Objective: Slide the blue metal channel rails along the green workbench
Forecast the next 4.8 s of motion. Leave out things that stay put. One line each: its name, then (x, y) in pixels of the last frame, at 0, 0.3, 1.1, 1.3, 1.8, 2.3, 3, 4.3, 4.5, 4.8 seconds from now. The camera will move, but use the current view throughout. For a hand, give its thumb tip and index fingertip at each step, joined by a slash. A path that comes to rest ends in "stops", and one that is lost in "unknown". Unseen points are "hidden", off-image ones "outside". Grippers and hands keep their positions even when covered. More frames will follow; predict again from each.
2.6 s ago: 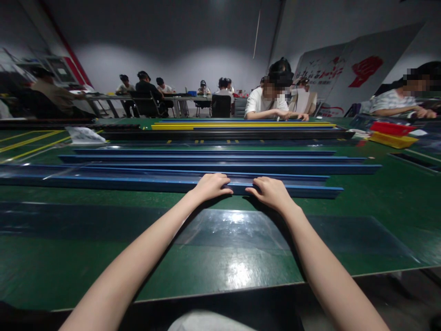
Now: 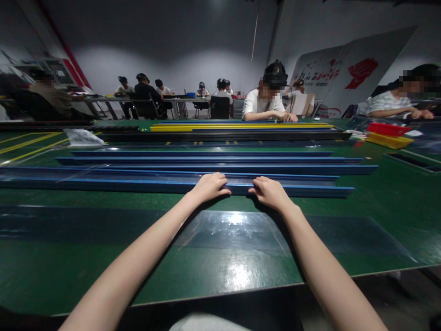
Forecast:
left hand: (231, 193)/(224, 188) (231, 193)/(224, 187) (231, 194)/(230, 186) (231, 194)/(231, 186) (231, 194)/(233, 184) (232, 193)/(233, 183) (231, 193)/(234, 183) (231, 193)/(231, 186) (231, 193)/(227, 187) (231, 193)/(224, 187)
right hand: (251, 189)/(255, 191) (250, 189)/(255, 191) (259, 189)/(264, 192) stops

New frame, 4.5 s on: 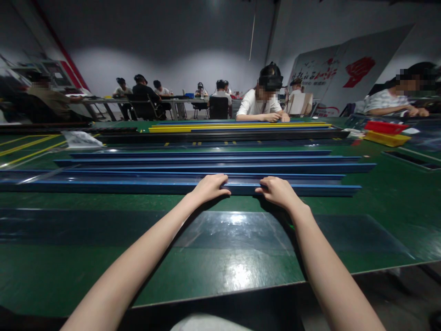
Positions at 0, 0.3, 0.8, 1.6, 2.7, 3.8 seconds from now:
right hand: (258, 189)/(263, 192) (258, 189)/(263, 192) (258, 189)/(263, 192) (250, 192)/(248, 187) (248, 192)/(245, 184) (248, 191)/(252, 189)

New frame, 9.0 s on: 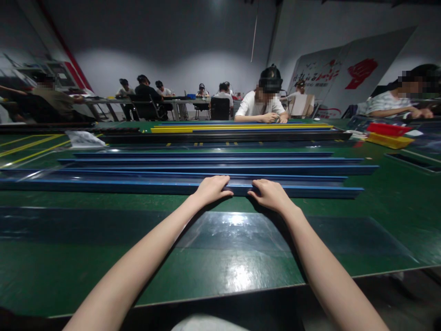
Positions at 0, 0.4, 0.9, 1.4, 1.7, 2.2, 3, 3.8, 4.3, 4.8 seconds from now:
long blue metal channel rail: (164, 185) (165, 185) (165, 185) (164, 185) (164, 185) (166, 185) (178, 185) (178, 185) (179, 185) (187, 185)
right hand: (250, 192)/(253, 190) (250, 192)/(254, 190) (250, 192)/(254, 190) (245, 189)/(250, 189) (246, 188)/(251, 190) (247, 188)/(252, 190) (261, 188)/(266, 191) (245, 189)/(250, 188) (246, 187)/(253, 189) (256, 187)/(262, 190)

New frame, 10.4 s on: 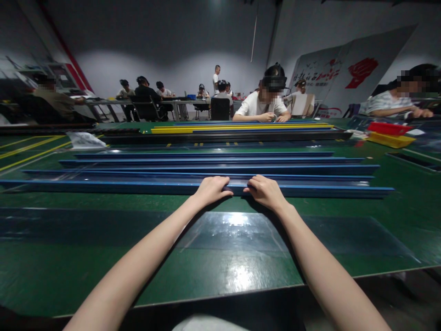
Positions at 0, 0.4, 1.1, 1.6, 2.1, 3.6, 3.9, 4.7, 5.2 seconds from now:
long blue metal channel rail: (192, 186) (193, 185) (209, 185) (215, 185) (213, 185) (226, 186) (226, 186) (225, 187) (229, 186)
right hand: (245, 188)/(250, 190) (248, 188)/(251, 190) (264, 187)/(268, 191) (261, 188)/(264, 189) (246, 190)/(250, 189) (258, 188)/(261, 190) (258, 188)/(261, 190) (259, 188)/(262, 190) (261, 188)/(265, 190)

